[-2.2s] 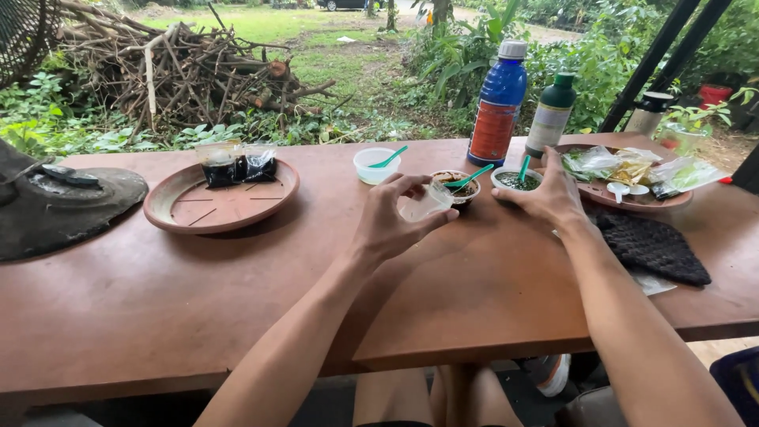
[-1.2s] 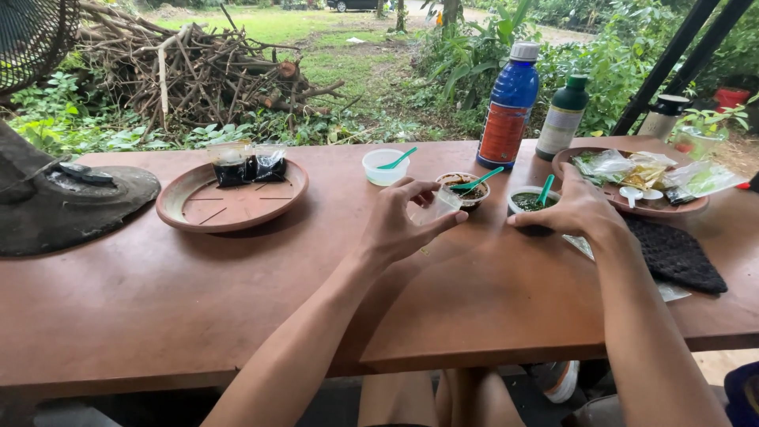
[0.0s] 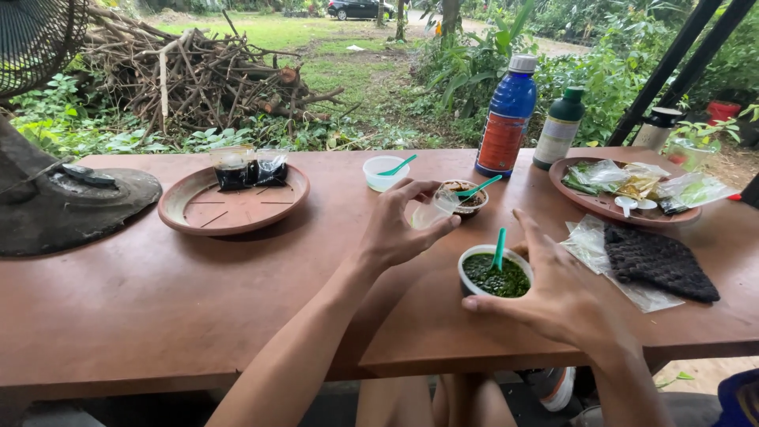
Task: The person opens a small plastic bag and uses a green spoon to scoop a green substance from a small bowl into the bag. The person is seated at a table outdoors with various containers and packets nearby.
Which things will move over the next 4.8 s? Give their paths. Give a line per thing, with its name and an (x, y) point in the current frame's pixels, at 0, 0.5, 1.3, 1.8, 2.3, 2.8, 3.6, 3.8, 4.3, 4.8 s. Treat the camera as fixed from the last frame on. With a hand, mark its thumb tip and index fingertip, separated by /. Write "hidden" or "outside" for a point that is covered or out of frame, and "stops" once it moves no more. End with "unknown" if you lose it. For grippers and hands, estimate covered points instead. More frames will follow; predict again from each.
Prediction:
small clear plastic bag: (435, 210) (431, 209) (434, 200) (446, 192) (451, 194) (448, 189) (444, 194) (439, 192) (435, 195) (435, 197)
left hand: (457, 220)/(441, 188) (454, 224)/(443, 182) (450, 208)/(438, 182) (463, 209)/(437, 171) (467, 216)/(450, 176) (464, 210)/(443, 168) (463, 206)/(429, 171) (458, 199)/(426, 174) (459, 198)/(423, 172) (459, 191)/(420, 176)
right hand: (470, 305)/(518, 208) (483, 296)/(542, 195) (501, 181)/(504, 164) (463, 217)/(463, 182) (452, 233)/(451, 182) (455, 232)/(457, 193) (455, 209)/(459, 211) (451, 210)/(457, 209) (455, 213)/(458, 213) (459, 209)/(459, 206)

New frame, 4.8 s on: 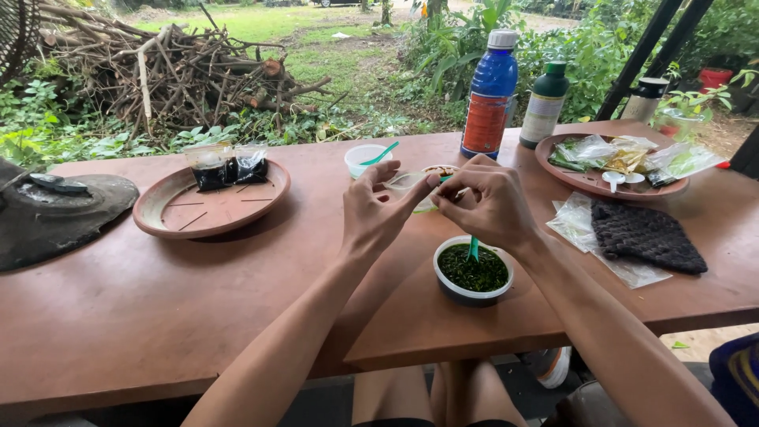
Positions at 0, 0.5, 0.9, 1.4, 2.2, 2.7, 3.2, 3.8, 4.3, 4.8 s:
left hand: (436, 178)/(397, 164) (427, 176)/(380, 159) (429, 181)/(389, 166) (434, 185)/(405, 184) (436, 188)/(403, 170) (438, 187)/(397, 164) (433, 196)/(402, 164) (427, 205)/(403, 165) (432, 205)/(407, 167) (432, 207)/(409, 170)
right hand: (438, 196)/(437, 194) (440, 194)/(444, 192) (438, 198)/(438, 193) (434, 194)/(440, 198) (431, 200)/(437, 199) (429, 203)/(441, 203) (470, 169)/(470, 172) (463, 227)/(458, 229) (476, 213)/(478, 211) (485, 210)/(492, 215)

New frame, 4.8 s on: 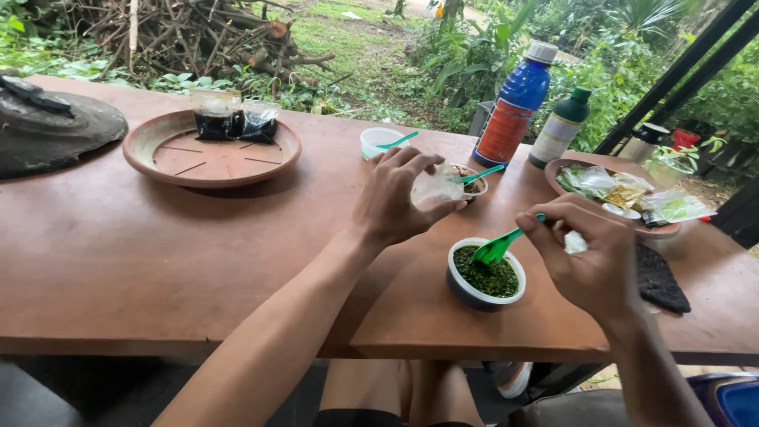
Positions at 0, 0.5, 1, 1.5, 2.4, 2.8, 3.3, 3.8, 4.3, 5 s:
right hand: (521, 216)/(525, 223) (515, 219)/(509, 229) (502, 225)/(503, 237) (514, 212)/(522, 225) (549, 217)/(541, 224) (518, 221)/(515, 227) (515, 226)/(509, 234) (508, 226)/(506, 227) (505, 227)/(502, 238) (504, 221)/(503, 237)

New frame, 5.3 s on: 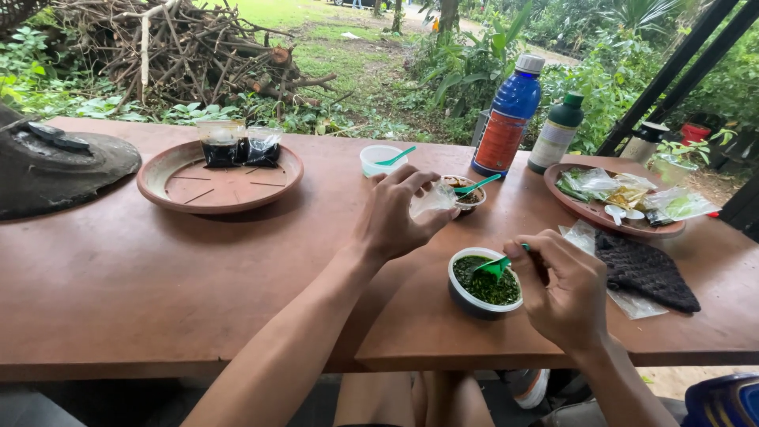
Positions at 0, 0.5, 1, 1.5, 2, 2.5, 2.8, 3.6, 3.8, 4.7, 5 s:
green plastic spoon: (499, 264) (507, 262) (518, 247) (512, 256) (517, 255) (513, 257) (527, 253) (500, 245) (501, 246) (495, 258) (495, 259)
right hand: (508, 240)/(507, 253) (521, 237)/(518, 250) (551, 238)/(541, 240) (526, 259)/(524, 254) (530, 261)/(530, 256) (527, 260)/(527, 257) (557, 245)/(547, 247) (525, 190)/(513, 213) (526, 192)/(513, 214) (517, 206)/(507, 227) (515, 208)/(507, 229)

